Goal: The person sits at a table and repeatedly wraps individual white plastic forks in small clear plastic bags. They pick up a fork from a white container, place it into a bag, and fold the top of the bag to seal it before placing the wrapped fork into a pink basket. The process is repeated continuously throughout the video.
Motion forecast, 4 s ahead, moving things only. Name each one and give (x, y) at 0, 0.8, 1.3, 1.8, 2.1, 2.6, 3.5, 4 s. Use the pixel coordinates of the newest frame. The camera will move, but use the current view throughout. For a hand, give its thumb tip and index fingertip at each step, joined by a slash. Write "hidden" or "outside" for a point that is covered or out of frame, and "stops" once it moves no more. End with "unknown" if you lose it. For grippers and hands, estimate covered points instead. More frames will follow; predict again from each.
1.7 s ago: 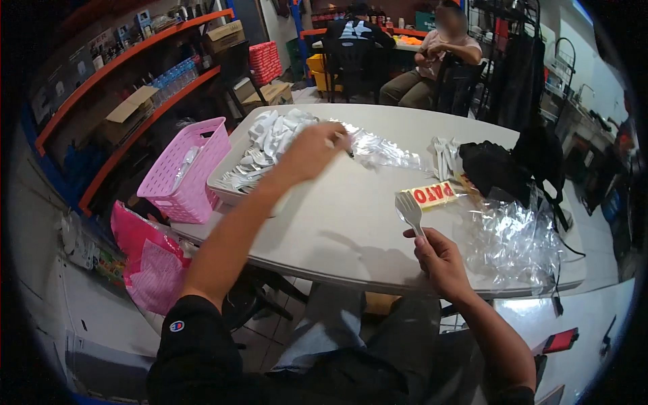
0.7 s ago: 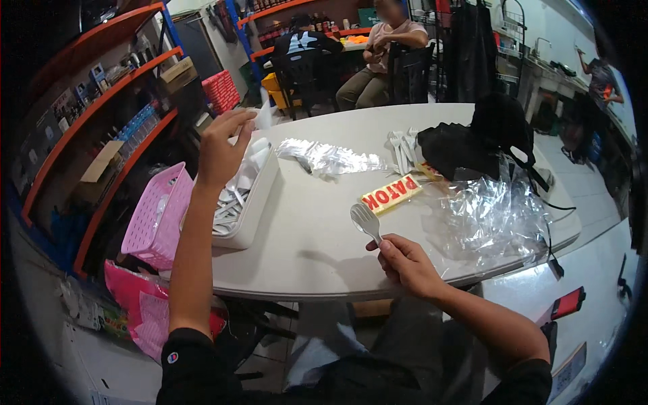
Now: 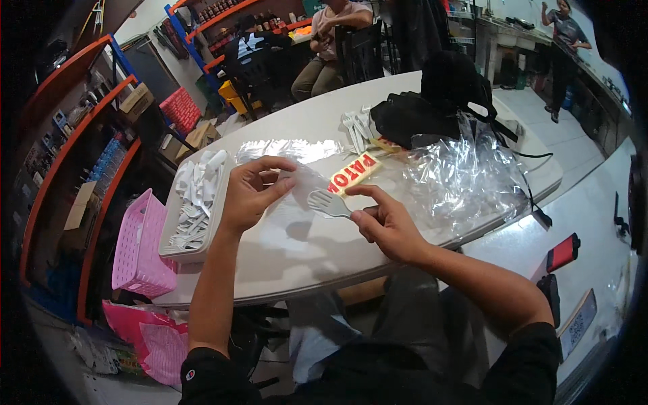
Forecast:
white plastic fork and spoon pair: (351, 215) (347, 219) (358, 214) (358, 210) (346, 212) (341, 191) (343, 197) (347, 203)
white paper napkin: (296, 206) (317, 222) (327, 219) (327, 219) (318, 220) (314, 205) (313, 213) (317, 216)
left hand: (293, 182)/(295, 165) (319, 210)/(325, 184) (328, 202)/(333, 189) (326, 209)/(331, 190) (327, 220)/(333, 194) (319, 203)/(320, 181) (320, 204)/(323, 188) (320, 202)/(325, 191)
right hand: (355, 217)/(350, 195) (349, 222)/(343, 210) (348, 216)/(350, 216) (347, 214)/(354, 229) (343, 211)/(350, 224) (337, 195)/(342, 198) (345, 203)/(338, 192) (345, 210)/(333, 188)

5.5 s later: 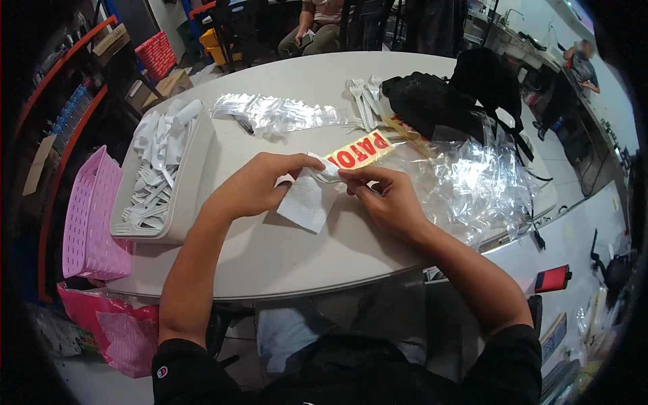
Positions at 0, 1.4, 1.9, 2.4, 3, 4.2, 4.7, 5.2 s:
white plastic fork and spoon pair: (356, 185) (346, 189) (337, 201) (336, 208) (341, 200) (354, 191) (343, 194) (315, 224)
white paper napkin: (312, 195) (322, 167) (311, 184) (307, 201) (307, 195) (332, 168) (325, 173) (301, 203)
left hand: (286, 187)/(318, 166) (326, 163)/(309, 159) (316, 181)/(313, 165) (319, 188)/(323, 178) (310, 187)/(324, 187) (326, 174)/(330, 163) (321, 183)/(326, 168) (300, 173)/(307, 165)
right hand: (352, 187)/(342, 174) (349, 192)/(345, 183) (347, 211)/(337, 203) (343, 215)/(335, 207) (345, 207)/(331, 193) (338, 190)/(349, 155) (331, 192)/(329, 186) (306, 221)/(306, 226)

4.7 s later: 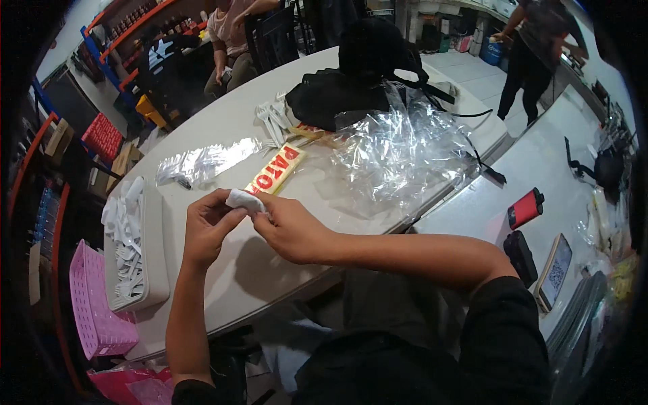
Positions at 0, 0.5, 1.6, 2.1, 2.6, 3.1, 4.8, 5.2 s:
white plastic fork and spoon pair: (267, 214) (259, 247) hidden (278, 259) (304, 220) (308, 200) (322, 209) (321, 214)
white paper napkin: (245, 201) (239, 233) hidden (247, 251) (274, 216) (280, 193) (295, 207) (292, 213)
small clear plastic bag: hidden hidden (368, 146) (208, 258) (228, 240) (239, 233) (222, 246) (223, 246)
left hand: (245, 212)/(246, 197) (223, 210)/(231, 200) (375, 132)/(355, 98) (197, 259)/(192, 226) (257, 245)/(240, 214) (264, 232)/(253, 206) (271, 237)/(264, 203) (271, 236)/(266, 201)
right hand: (253, 216)/(254, 211) (245, 247)/(254, 251) (237, 256)/(246, 261) (258, 264)/(261, 272) (282, 223)/(287, 215) (292, 201)/(290, 196) (303, 213)/(299, 201) (301, 218)/(297, 205)

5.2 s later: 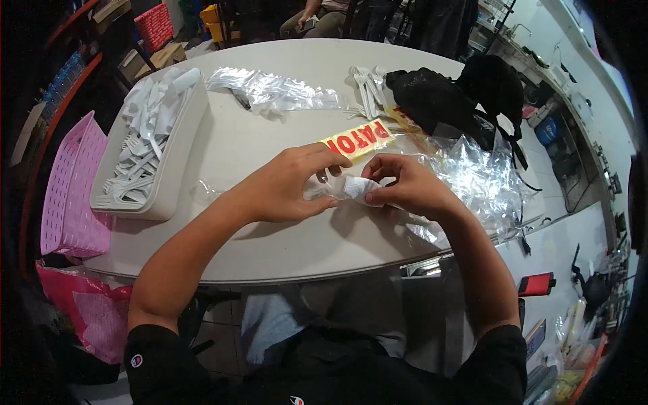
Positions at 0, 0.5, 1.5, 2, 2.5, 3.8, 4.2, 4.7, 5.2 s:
white plastic fork and spoon pair: (390, 205) (386, 202) (381, 208) (377, 203) (374, 208) (366, 201) (369, 207) (367, 205) (363, 202)
white paper napkin: (360, 189) (357, 192) (356, 200) (350, 195) (349, 199) (349, 169) stops
small clear plastic bag: (271, 189) (270, 186) (266, 190) (269, 185) (264, 184) (295, 132) (292, 134) (303, 125) (330, 111)
left hand: (332, 203)/(346, 165) (326, 200)/(356, 158) (325, 205)/(360, 149) (325, 189)/(340, 164) (333, 193)/(336, 170) (329, 170)/(323, 162) (330, 178)/(327, 171) (335, 156)/(328, 152) (345, 173)/(332, 142)
right hand: (369, 199)/(367, 184) (369, 203)/(351, 172) (374, 204)/(354, 186) (368, 203)/(350, 185) (362, 203)/(348, 188) (351, 180)/(348, 165) (351, 179)/(351, 158) (348, 181)/(353, 161) (348, 179)/(359, 163)

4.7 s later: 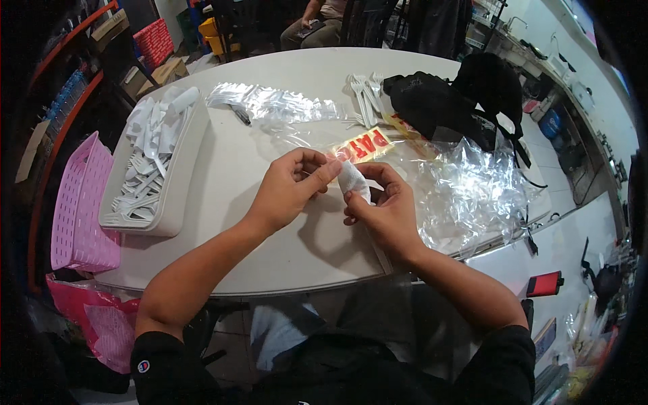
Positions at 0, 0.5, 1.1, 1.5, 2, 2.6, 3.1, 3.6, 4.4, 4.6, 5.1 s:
white plastic fork and spoon pair: (368, 216) (363, 213) (364, 212) (363, 214) (332, 172) (346, 175) (342, 171) (328, 173) (329, 166) (319, 158) (297, 148)
white paper napkin: (352, 181) (350, 179) (351, 178) (347, 182) (302, 139) (315, 142) (313, 146) (299, 151) (303, 141) (288, 132) (265, 117)
small clear plastic bag: (301, 141) (325, 126) (324, 135) (320, 133) (261, 104) (290, 115) (314, 147) (314, 162) (316, 154) (312, 152) (301, 152)
left hand: (333, 169)/(327, 166) (344, 186)/(331, 155) (343, 186)/(340, 168) (344, 181)/(344, 170) (306, 139)/(299, 128) (317, 142)/(314, 137) (345, 183)/(341, 169) (326, 152)/(316, 154) (317, 142)/(315, 145) (308, 135)/(307, 140) (281, 117)/(280, 121)
right hand: (347, 194)/(351, 173) (347, 192)/(357, 175) (345, 194)/(358, 176) (343, 195)/(359, 181) (343, 188)/(337, 194) (354, 193)/(352, 186) (357, 191)/(359, 177) (350, 196)/(359, 187) (351, 194)/(359, 184) (353, 187)/(357, 177) (380, 173)/(381, 155)

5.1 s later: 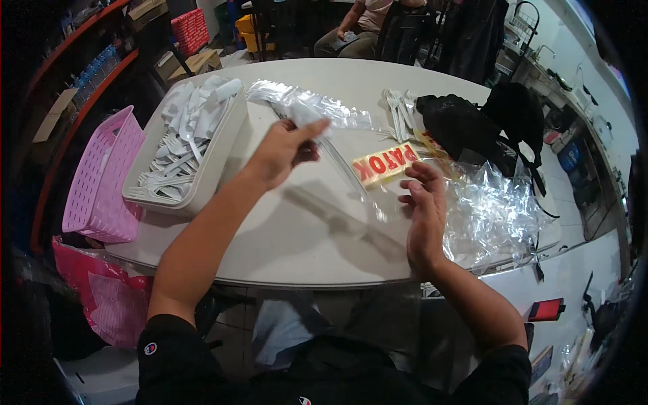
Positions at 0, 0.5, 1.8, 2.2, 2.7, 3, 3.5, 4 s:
white plastic fork and spoon pair: (332, 151) (366, 169) (103, 159) (102, 175) stops
white paper napkin: (307, 117) (352, 140) (106, 138) (99, 165) stops
small clear plastic bag: (335, 156) (363, 162) (104, 153) (102, 175) stops
left hand: (322, 120)/(319, 123) (380, 179)/(381, 181) (107, 160)/(104, 155) (93, 134)/(85, 139) (192, 144)/(198, 131) (334, 145)/(328, 134) (338, 131)/(340, 124) (362, 157)/(364, 150)
right hand: (408, 185)/(410, 167) (371, 197)/(362, 194) (350, 195)/(345, 186) (105, 165)/(127, 143) (232, 183)/(242, 163) (358, 169)/(353, 162) (350, 202)/(346, 197) (343, 226)/(340, 214)

